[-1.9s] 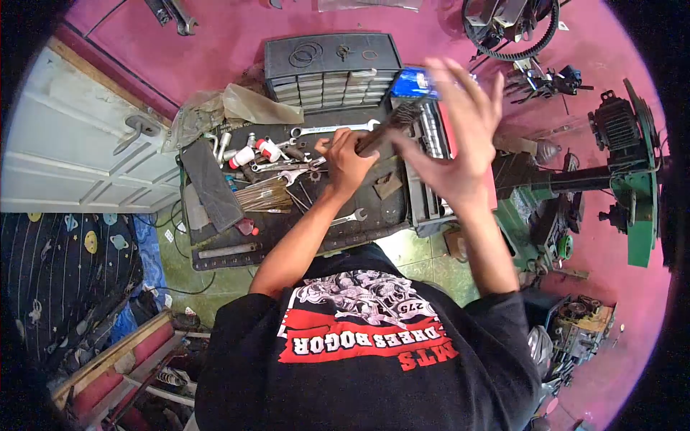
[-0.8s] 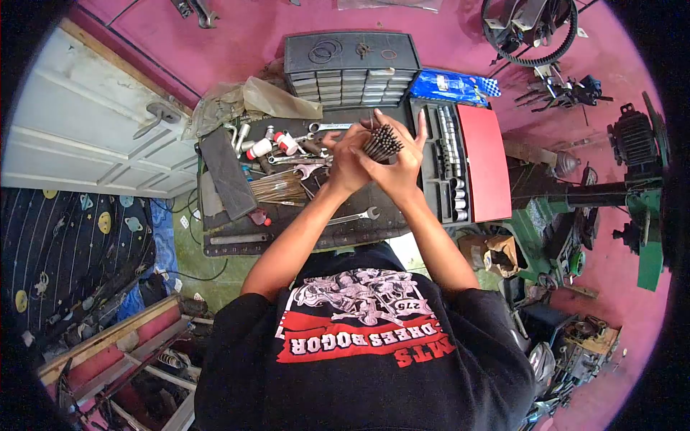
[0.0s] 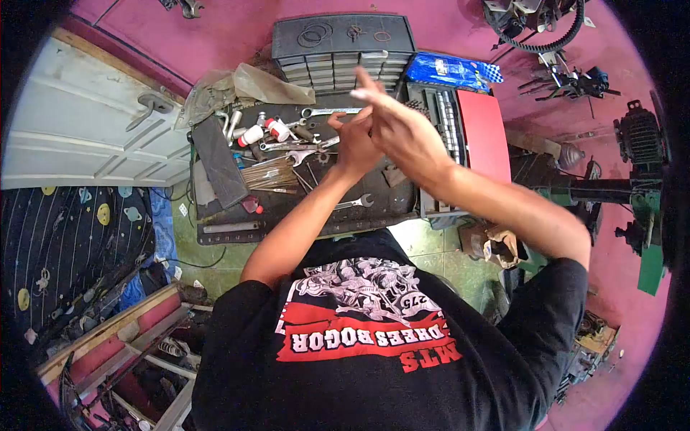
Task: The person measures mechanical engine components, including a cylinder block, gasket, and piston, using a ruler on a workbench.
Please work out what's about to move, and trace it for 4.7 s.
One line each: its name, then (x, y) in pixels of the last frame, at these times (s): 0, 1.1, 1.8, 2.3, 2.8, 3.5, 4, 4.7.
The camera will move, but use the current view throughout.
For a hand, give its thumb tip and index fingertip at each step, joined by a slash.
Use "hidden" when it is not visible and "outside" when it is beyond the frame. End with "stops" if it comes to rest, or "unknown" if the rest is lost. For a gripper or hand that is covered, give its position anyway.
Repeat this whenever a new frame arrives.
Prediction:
bundle of long grey welding rods: (411, 110) (376, 123) (381, 133) (380, 130) stops
large silver combination wrench: (345, 111) (345, 111) (345, 111) (345, 111) (345, 111) (349, 113) (353, 108) (366, 152)
left hand: (396, 131)/(395, 114) (385, 122)/(390, 110) (381, 145)/(383, 121) (372, 148)/(379, 117) (351, 131)/(352, 116) (335, 113)/(340, 110) (337, 107)/(341, 110) (353, 159)/(354, 156)
right hand: (384, 124)/(355, 92) (435, 118)/(437, 120) (428, 128)/(424, 120) (430, 140)/(422, 116) (399, 133)/(389, 112) (366, 110)/(367, 112) (367, 111)/(367, 111) (386, 155)/(384, 151)

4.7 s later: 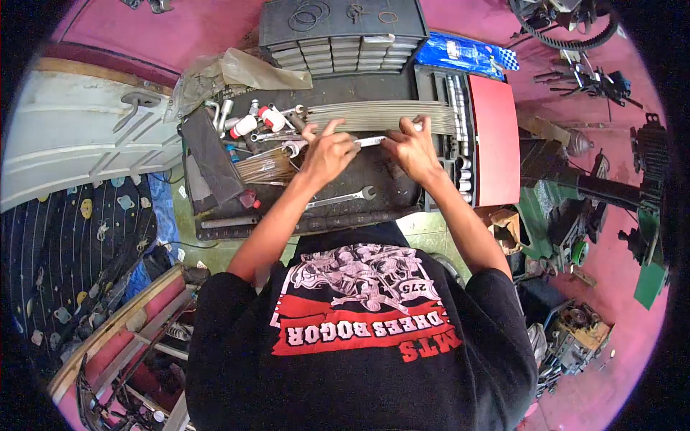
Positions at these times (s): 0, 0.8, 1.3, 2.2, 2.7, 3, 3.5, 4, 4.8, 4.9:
large silver combination wrench: (369, 141) (400, 176) (399, 175) (396, 177) (399, 179) (397, 179) (383, 179) stops
small brown piece of sandpaper: (395, 169) (395, 169) (395, 169) (402, 172) (403, 173) (400, 173) (378, 172) (358, 172) (343, 174) (343, 175)
left hand: (354, 152)/(355, 148) (389, 174)/(390, 169) (388, 166)/(387, 159) (393, 177)/(391, 172) (395, 183)/(398, 176) (390, 184)/(395, 178) (367, 184)/(371, 178) (345, 185)/(350, 179) (337, 185)/(337, 183) (337, 186)/(338, 184)
right hand: (390, 149)/(388, 144) (413, 170)/(408, 160) (407, 161)/(402, 161) (408, 182)/(405, 169) (411, 184)/(405, 175) (409, 184)/(400, 171) (388, 184)/(379, 171) (368, 184)/(355, 170) (351, 177)/(342, 170) (353, 179)/(342, 171)

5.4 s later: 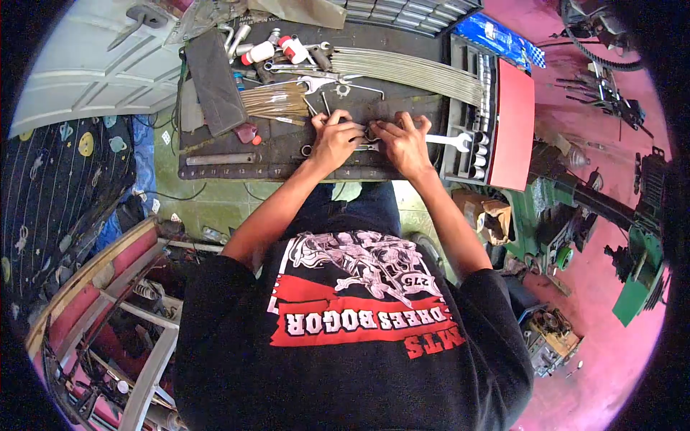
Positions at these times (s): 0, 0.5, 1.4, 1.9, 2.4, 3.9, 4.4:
small brown piece of sandpaper: (372, 131) (371, 134) (389, 132) (407, 136) (414, 135) (382, 128) (383, 128)
left hand: (359, 140)/(361, 137) (358, 139)/(360, 136) (369, 141)/(373, 134) (376, 142)/(382, 138) (377, 142)/(381, 139) (369, 139)/(375, 137) (368, 139)/(374, 137)
right hand: (387, 140)/(373, 125) (382, 150)/(368, 139) (398, 151)/(385, 137) (416, 149)/(406, 130) (422, 148)/(417, 132) (391, 140)/(379, 127) (391, 141)/(380, 126)

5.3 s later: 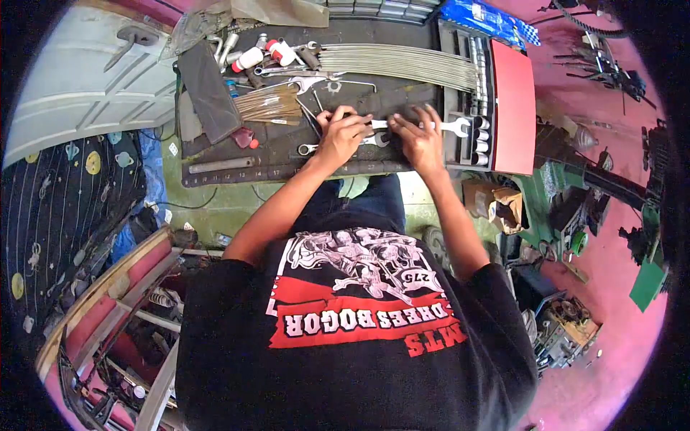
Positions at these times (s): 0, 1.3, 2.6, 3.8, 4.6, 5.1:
small brown piece of sandpaper: (395, 124) (377, 120) (376, 121) (460, 124) (412, 121) (446, 126)
right hand: (404, 135)/(391, 121) (386, 133)/(373, 121) (383, 133)/(373, 122) (459, 140)/(452, 123) (413, 133)/(404, 120) (449, 136)/(442, 124)

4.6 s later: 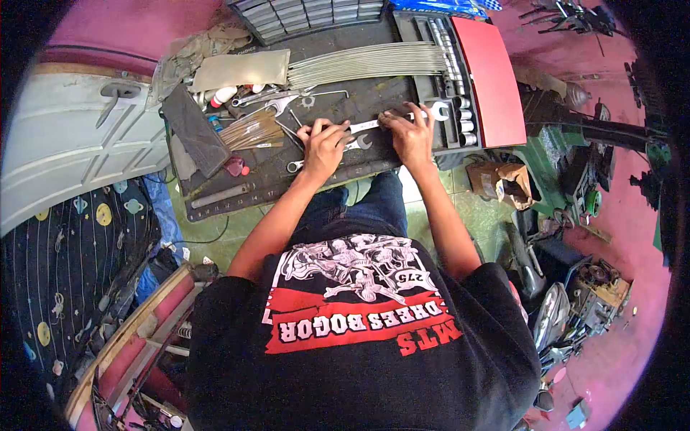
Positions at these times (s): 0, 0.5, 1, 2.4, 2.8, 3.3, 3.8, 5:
small brown piece of sandpaper: (388, 117) (423, 113) (441, 112) (372, 121) (355, 126) (446, 108) (411, 114) (412, 112)
left hand: (347, 139)/(349, 133) (345, 140)/(350, 136) (347, 139)/(350, 135) (345, 139)/(349, 133) (344, 138)/(349, 132) (346, 139)/(350, 135) (363, 128)/(367, 123) (372, 126)/(375, 123)
right hand: (392, 128)/(380, 118) (428, 123)/(418, 113) (447, 124)/(439, 111) (384, 130)/(370, 121) (362, 135)/(351, 126) (453, 116)/(443, 105) (414, 117)/(408, 111) (423, 120)/(414, 112)

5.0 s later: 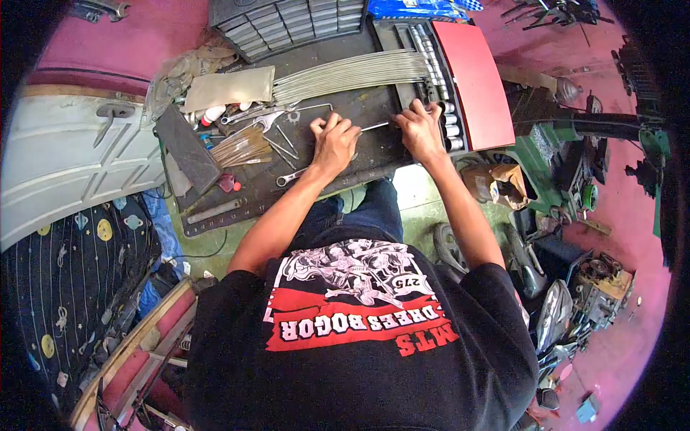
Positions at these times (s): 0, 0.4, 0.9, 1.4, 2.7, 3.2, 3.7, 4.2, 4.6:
small brown piece of sandpaper: (396, 121) (408, 118) (400, 122) (345, 137) (333, 145) (335, 137) (331, 138) stops
left hand: (356, 137)/(359, 134) (344, 146)/(345, 142) (323, 154)/(326, 150) stops
right hand: (406, 128)/(397, 120) (412, 124)/(405, 115) (408, 128)/(395, 120) (353, 145)/(338, 136) (342, 150)/(329, 145) (342, 145)/(333, 138) (334, 139)/(329, 135) (336, 148)/(330, 141) (336, 148)/(334, 144)

